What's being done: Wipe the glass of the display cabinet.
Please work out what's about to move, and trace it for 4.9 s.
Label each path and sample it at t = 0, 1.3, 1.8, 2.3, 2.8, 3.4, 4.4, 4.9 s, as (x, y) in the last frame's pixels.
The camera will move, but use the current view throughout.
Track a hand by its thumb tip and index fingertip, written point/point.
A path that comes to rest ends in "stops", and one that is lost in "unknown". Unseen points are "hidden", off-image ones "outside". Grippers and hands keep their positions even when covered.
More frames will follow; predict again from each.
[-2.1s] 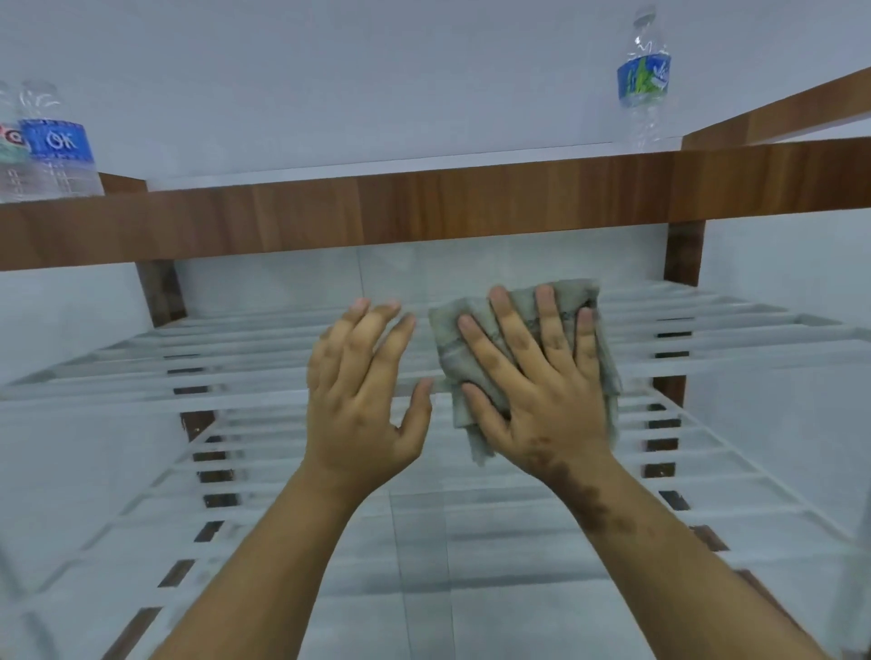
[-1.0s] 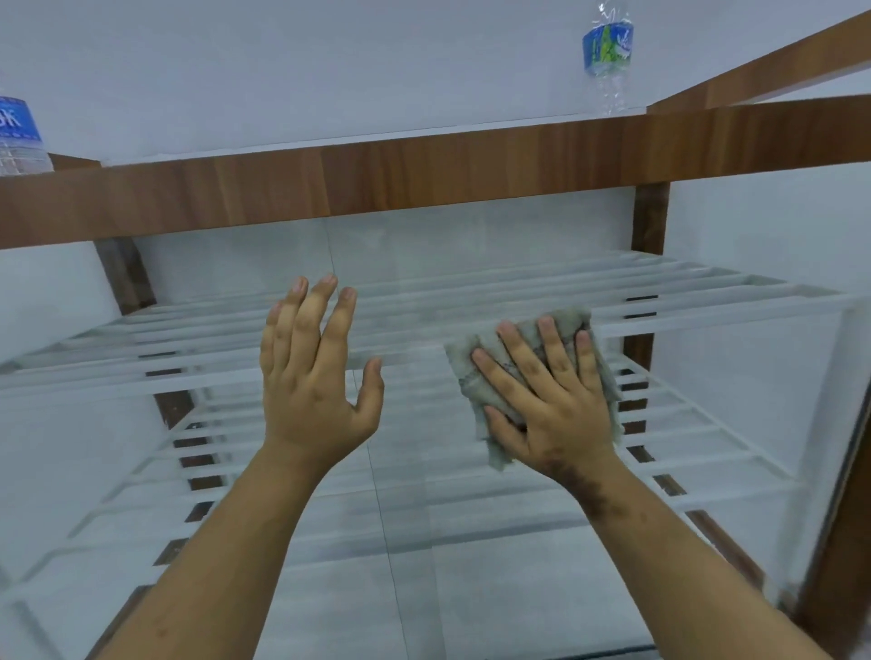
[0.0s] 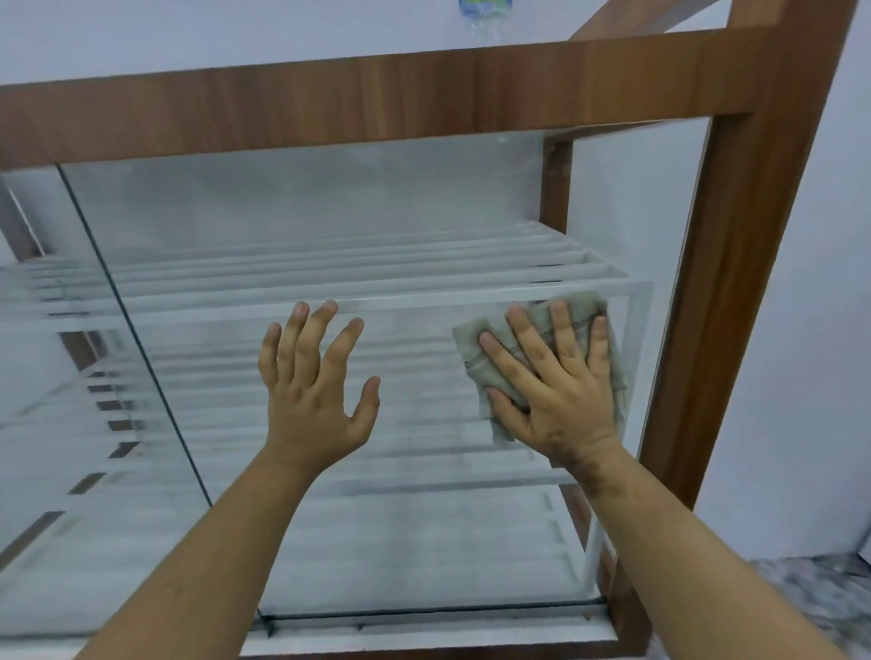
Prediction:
grey-green cleaning cloth: (544, 370) (582, 322) (482, 356) (370, 340) (271, 342) (232, 387) (596, 436) (595, 426)
left hand: (369, 367)/(351, 317) (412, 366)/(400, 306) (308, 375)/(279, 322) (261, 379)/(241, 325) (169, 394)/(129, 339) (165, 406)/(131, 346) (427, 433)/(420, 386) (426, 432)/(419, 385)
right hand: (491, 374)/(494, 320) (522, 309)/(542, 252) (435, 341)/(446, 289) (328, 325)/(341, 270) (232, 330)/(231, 273) (188, 382)/(179, 329) (557, 424)/(573, 382) (553, 410)/(575, 366)

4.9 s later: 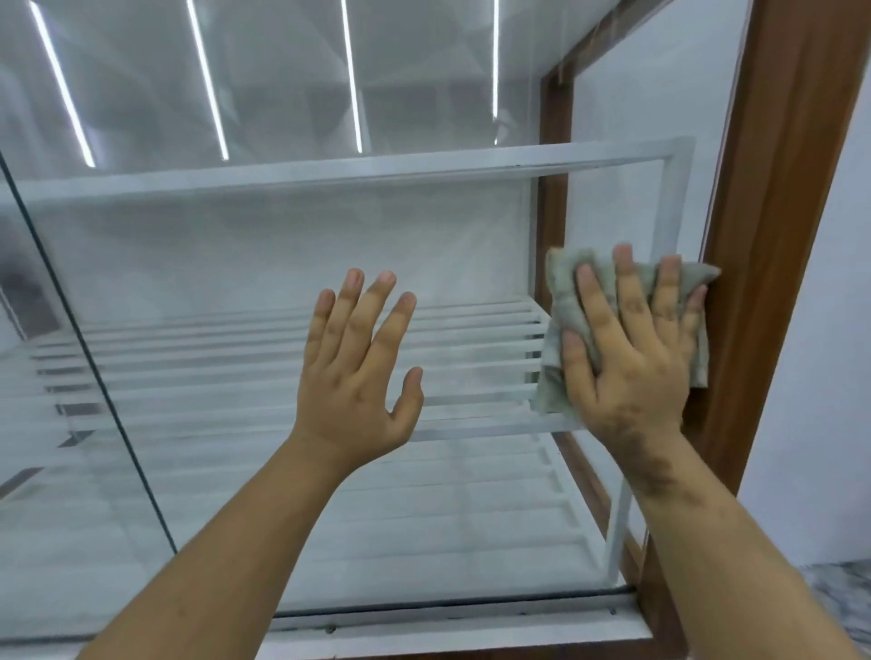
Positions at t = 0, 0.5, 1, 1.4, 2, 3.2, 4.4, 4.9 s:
grey-green cleaning cloth: (626, 331) (476, 319) (335, 330) (289, 326) (187, 355) (607, 394) (486, 463) (379, 478)
left hand: (410, 355)/(400, 287) (297, 364)/(273, 300) (235, 362)/(208, 296) (97, 383)/(65, 324) (94, 384)/(64, 321) (408, 449)/(388, 389) (328, 459)/(314, 398) (232, 471)/(203, 411)
right hand: (571, 318)/(598, 256) (425, 303)/(439, 240) (289, 318)/(297, 252) (246, 309)/(255, 244) (135, 344)/(136, 276) (562, 381)/(579, 315) (434, 466)/(429, 402) (325, 485)/(318, 419)

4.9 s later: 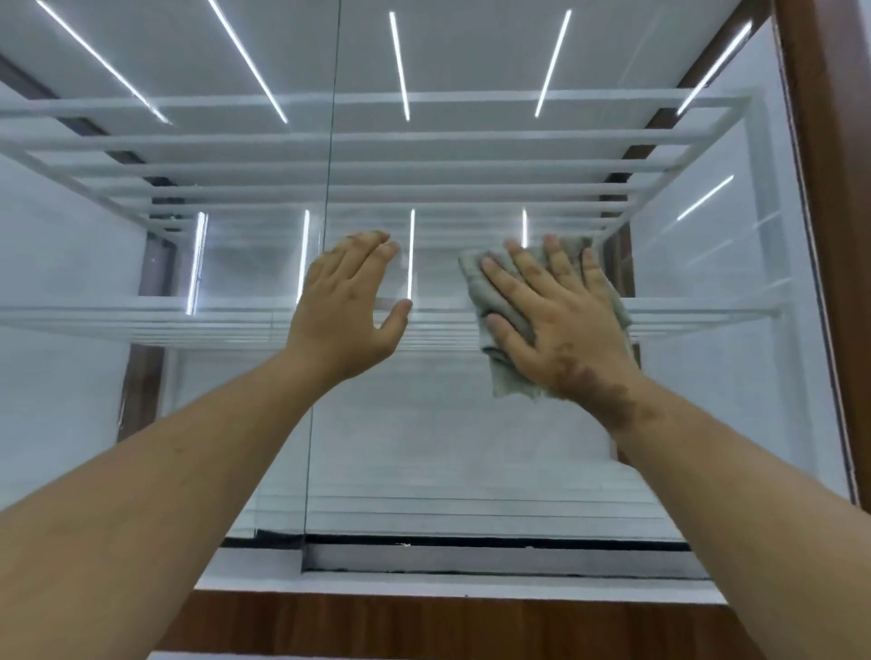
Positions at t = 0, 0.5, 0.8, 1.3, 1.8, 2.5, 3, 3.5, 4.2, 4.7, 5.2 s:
grey-green cleaning cloth: (546, 316) (483, 339) (462, 272) (432, 268) (437, 225) (556, 424) (691, 432) (728, 420) (773, 397) (617, 387) (572, 387)
left hand: (404, 301)/(391, 249) (389, 305)/(382, 253) (314, 330)/(298, 276) (314, 333)/(298, 275) (310, 340)/(296, 274) (315, 342)/(303, 281) (528, 440)/(511, 376) (528, 436)/(510, 375) (525, 438)/(508, 376) (355, 421)/(344, 364) (342, 424)/(341, 367)
right hand: (495, 314)/(492, 256) (436, 342)/(432, 285) (407, 256)/(418, 206) (374, 250)/(388, 199) (383, 211)/(394, 162) (504, 421)/(505, 357) (635, 425)/(639, 357) (676, 421)/(671, 353) (712, 375)/(719, 313) (562, 375)/(571, 311) (517, 376)/(529, 310)

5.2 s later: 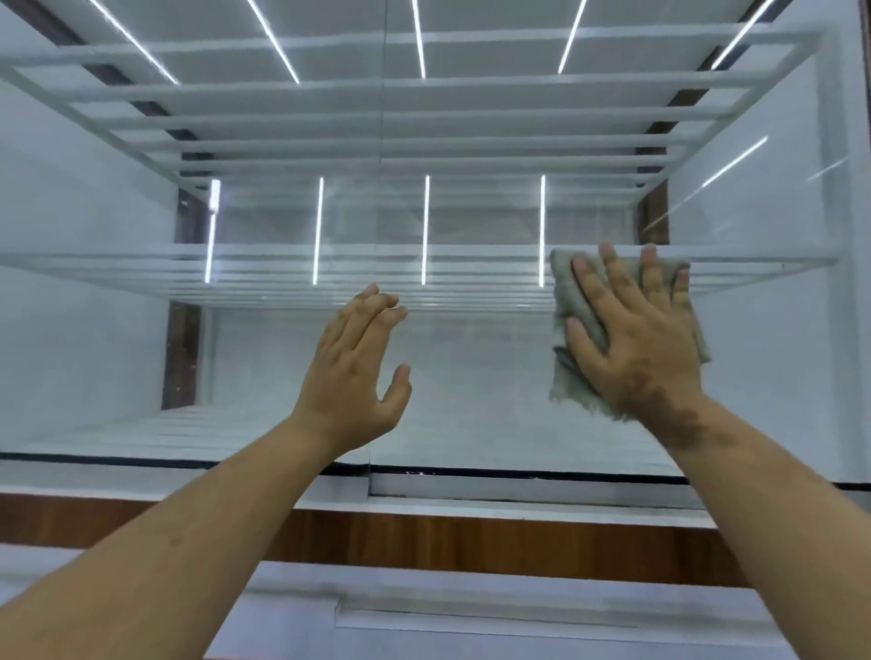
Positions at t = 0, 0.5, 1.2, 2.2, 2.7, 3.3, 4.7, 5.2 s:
grey-green cleaning cloth: (626, 331) (532, 356) (532, 404) (785, 412) (701, 430) (629, 429) (456, 346) (596, 318)
left hand: (403, 363)/(399, 310) (368, 361)/(354, 300) (376, 375)/(355, 302) (598, 431)/(570, 373) (576, 431)/(561, 371) (467, 426)/(455, 362) (352, 411)/(340, 346) (359, 413)/(342, 346)
right hand: (571, 320)/(583, 257) (481, 348)/(486, 283) (484, 399)/(482, 333) (734, 405)/(727, 335) (661, 444)/(647, 376) (595, 444)/(586, 374) (404, 333)/(431, 267) (552, 303)/(569, 242)

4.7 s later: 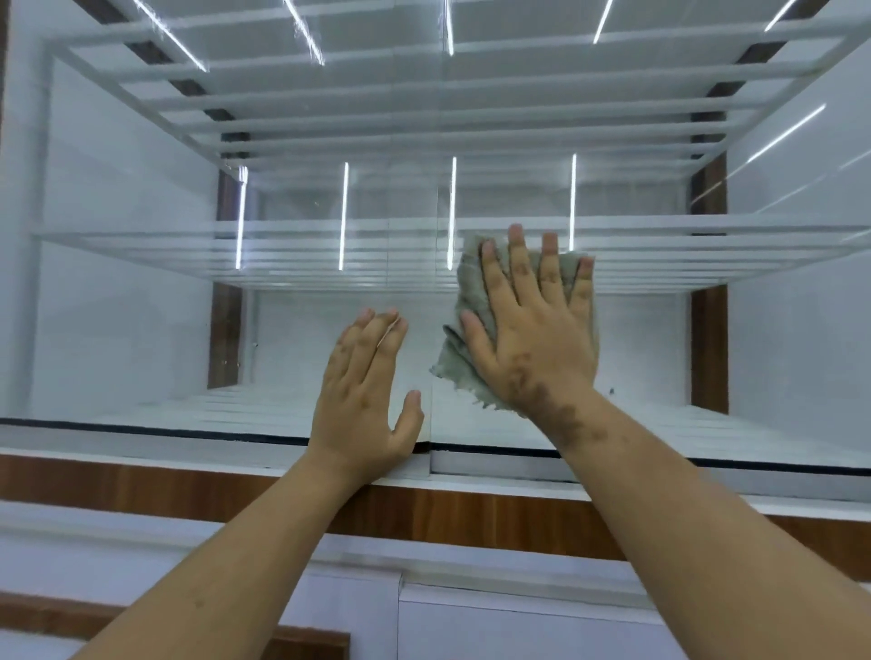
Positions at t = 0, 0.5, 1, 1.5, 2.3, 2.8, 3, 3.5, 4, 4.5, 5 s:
grey-green cleaning cloth: (520, 323) (672, 293) (615, 397) (654, 163) outside outside outside outside outside outside outside
left hand: (412, 388)/(399, 321) (419, 390)/(401, 322) (417, 384)/(400, 321) (423, 208)/(403, 167) (294, 9)/outside outside outside outside outside outside outside
right hand: (466, 309)/(493, 240) (624, 276)/(642, 211) (562, 400)/(563, 325) (611, 159)/(642, 84) outside outside outside outside outside outside outside

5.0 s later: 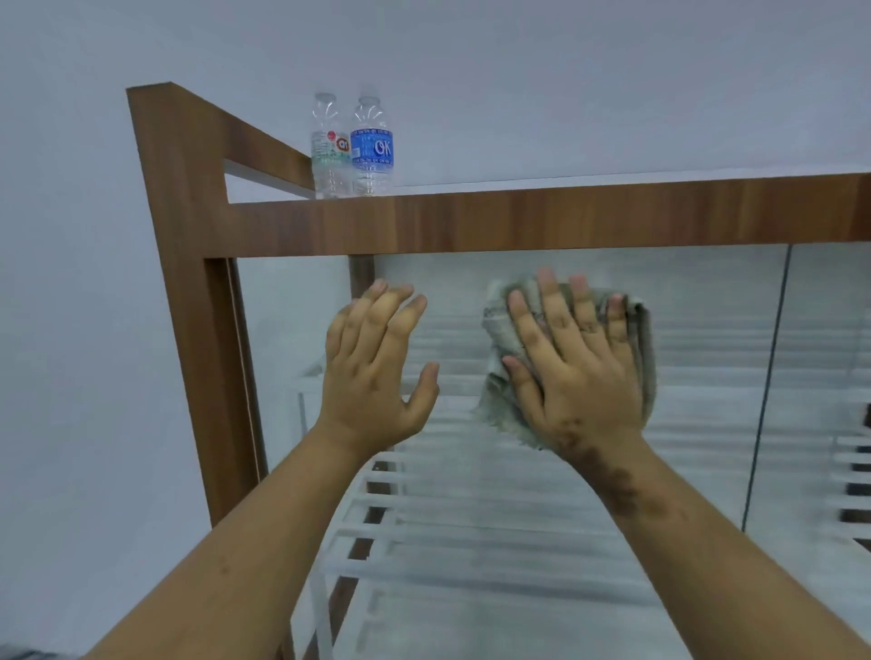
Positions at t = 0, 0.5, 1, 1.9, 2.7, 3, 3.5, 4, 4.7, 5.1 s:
grey-green cleaning cloth: (566, 362) (499, 363) (421, 378) (344, 353) (376, 373) (343, 432) (694, 420) (723, 420) (609, 465) (527, 436)
left hand: (431, 355)/(414, 295) (381, 356)/(356, 296) (334, 359)/(311, 299) (243, 375)/(217, 317) (238, 413)/(214, 340) (274, 419)/(253, 356) (492, 449)/(478, 389) (515, 440)/(496, 383) (494, 442)/(487, 383) (389, 439)/(376, 383)
right hand: (515, 344)/(528, 284) (452, 343)/(465, 283) (373, 364)/(377, 303) (305, 335)/(314, 278) (338, 352)/(351, 296) (312, 430)/(301, 378) (648, 392)/(666, 339) (662, 396)/(677, 342) (564, 458)/(566, 403) (483, 416)/(497, 364)

